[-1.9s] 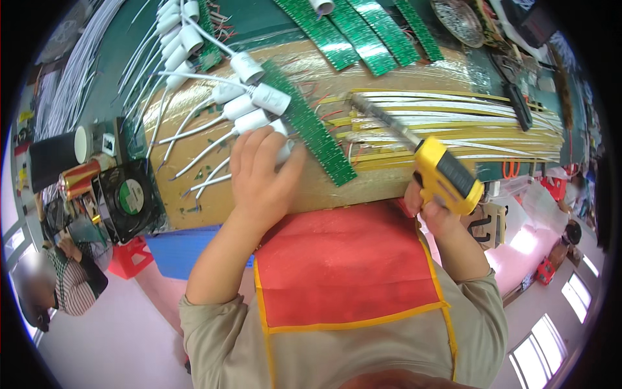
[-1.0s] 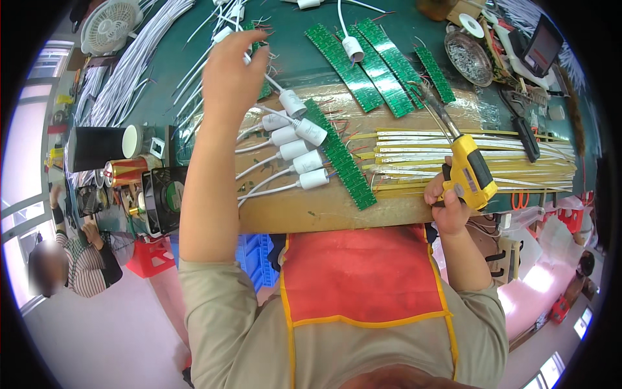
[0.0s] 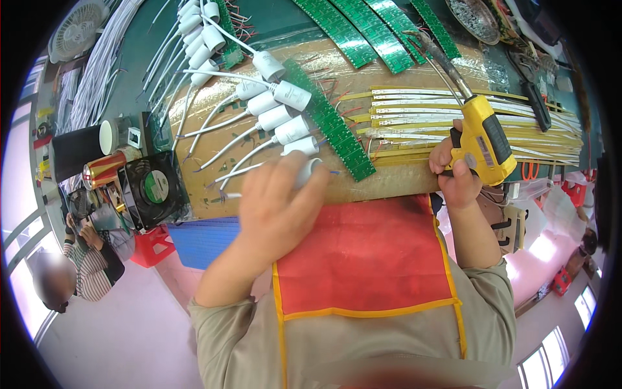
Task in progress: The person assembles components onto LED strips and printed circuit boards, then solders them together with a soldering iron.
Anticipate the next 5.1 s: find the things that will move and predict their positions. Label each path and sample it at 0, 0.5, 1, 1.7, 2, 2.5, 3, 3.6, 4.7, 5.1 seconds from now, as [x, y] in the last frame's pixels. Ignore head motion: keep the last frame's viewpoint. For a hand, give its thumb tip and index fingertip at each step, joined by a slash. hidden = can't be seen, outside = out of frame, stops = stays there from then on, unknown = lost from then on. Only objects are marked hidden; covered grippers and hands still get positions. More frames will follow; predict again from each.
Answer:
yellow soldering gun: [485, 138] [447, 199] [440, 202] [439, 199] [442, 199] [442, 200] [441, 201] [472, 165] [463, 158] [465, 156]
white lamp socket with cable: [307, 172] [313, 156] hidden hidden hidden hidden hidden hidden [312, 166] [312, 166]
left hand: [309, 184]/[319, 171] [326, 160]/[327, 154] [325, 157]/[328, 153] [328, 156]/[326, 150] [328, 156]/[327, 150] [328, 155]/[327, 151] [328, 155]/[327, 151] [330, 156]/[326, 149] outside outside
right hand: [459, 165]/[451, 120] [422, 223]/[428, 218] [425, 230]/[424, 221] [423, 228]/[421, 213] [424, 228]/[418, 210] [426, 230]/[418, 207] [425, 231]/[419, 210] [453, 202]/[436, 157] [443, 188]/[430, 156] [441, 187]/[432, 150]

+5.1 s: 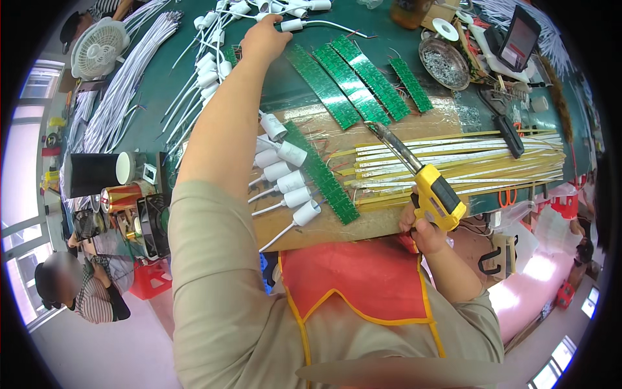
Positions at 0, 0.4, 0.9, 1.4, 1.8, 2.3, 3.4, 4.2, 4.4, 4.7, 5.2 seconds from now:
yellow soldering gun: [438, 195] [438, 194] [439, 191] [440, 191] [443, 192] [443, 193] [421, 242] [424, 242] stops
white lamp socket with cable: [291, 25] [287, 31] [290, 38] [261, 83] [207, 203] hidden hidden hidden hidden hidden hidden
left hand: [290, 36]/[282, 22] [282, 37]/[274, 28] [299, 49]/[279, 41] [220, 18]/[210, 17] [219, 198]/[189, 180] [323, 264]/[330, 253] [323, 213]/[325, 207] stops
right hand: [417, 224]/[411, 194] [419, 224]/[411, 186] [420, 222]/[413, 184] [421, 221]/[412, 183] [424, 222]/[414, 185] [423, 223]/[413, 185] [405, 272]/[408, 256] [410, 272]/[407, 252] [410, 269]/[407, 249] [410, 271]/[405, 249] [411, 263]/[416, 262]

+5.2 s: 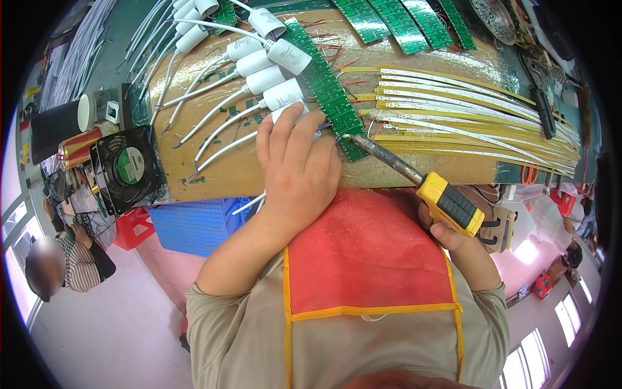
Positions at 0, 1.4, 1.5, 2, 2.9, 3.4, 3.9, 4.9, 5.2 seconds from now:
yellow soldering gun: [449, 203] [453, 205] [459, 204] [490, 153] [482, 148] [480, 147] [475, 152] [490, 146] [489, 147]
white lamp socket with cable: hidden hidden hidden hidden hidden hidden outside [323, 70] [315, 53]
left hand: [326, 149]/[330, 140] [328, 149]/[330, 145] [328, 149]/[331, 143] [326, 150]/[330, 143] [303, 124]/[324, 100] outside outside [327, 86]/[325, 53] [320, 79]/[331, 60]
right hand: [429, 227]/[432, 225] [430, 229]/[432, 226] [434, 228]/[432, 224] [469, 185]/[450, 132] [463, 180]/[445, 128] [461, 179]/[444, 128] [453, 183]/[445, 132] [468, 171]/[456, 126] [467, 171]/[454, 126]

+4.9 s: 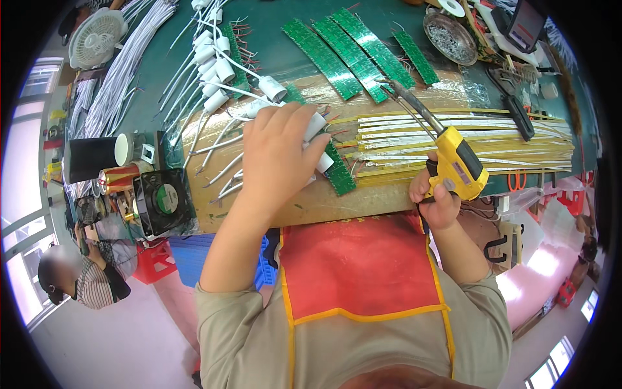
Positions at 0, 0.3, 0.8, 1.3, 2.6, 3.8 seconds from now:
yellow soldering gun: [459, 161] [458, 162] [458, 164] [446, 210] [430, 228] [438, 230]
white lamp socket with cable: [313, 125] [306, 114] [310, 192] hidden hidden hidden
left hand: [317, 137]/[313, 113] [312, 132]/[317, 117] [321, 200]/[322, 193] [322, 190]/[323, 186] stops
right hand: [440, 187]/[428, 152] [440, 187]/[427, 152] [437, 192]/[424, 153] [421, 235]/[418, 224] [416, 247]/[416, 241] [421, 251]/[428, 248]

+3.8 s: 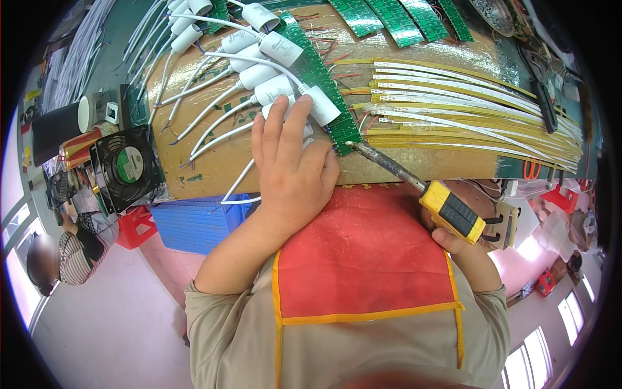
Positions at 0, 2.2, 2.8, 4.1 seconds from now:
yellow soldering gun: [451, 210] [450, 212] [481, 183] [472, 151]
right hand: [430, 232]/[436, 228] [427, 245]/[425, 212] [454, 213]/[442, 176] [450, 186]/[436, 133]

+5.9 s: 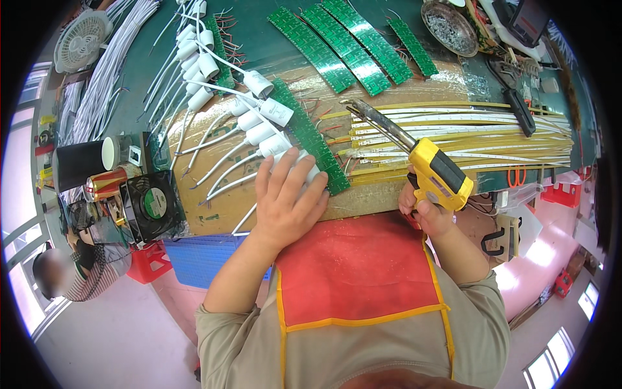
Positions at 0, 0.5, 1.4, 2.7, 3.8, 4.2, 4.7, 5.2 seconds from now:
yellow soldering gun: [439, 173] [439, 173] [436, 172] [440, 173] [456, 161] stops
long green circuit board: [310, 137] [310, 137] [310, 137] [310, 137] [296, 142] [281, 152] [49, 73] [226, 45]
white lamp socket with cable: [309, 169] [309, 169] [307, 164] [297, 176] hidden hidden hidden hidden
white lamp socket with cable: hidden hidden hidden hidden [286, 205] [277, 212] [88, 135] [212, 91]
right hand: [420, 208]/[408, 164] [419, 208]/[408, 165] [417, 207]/[406, 163] [421, 208]/[409, 163] [437, 193]/[424, 155] stops

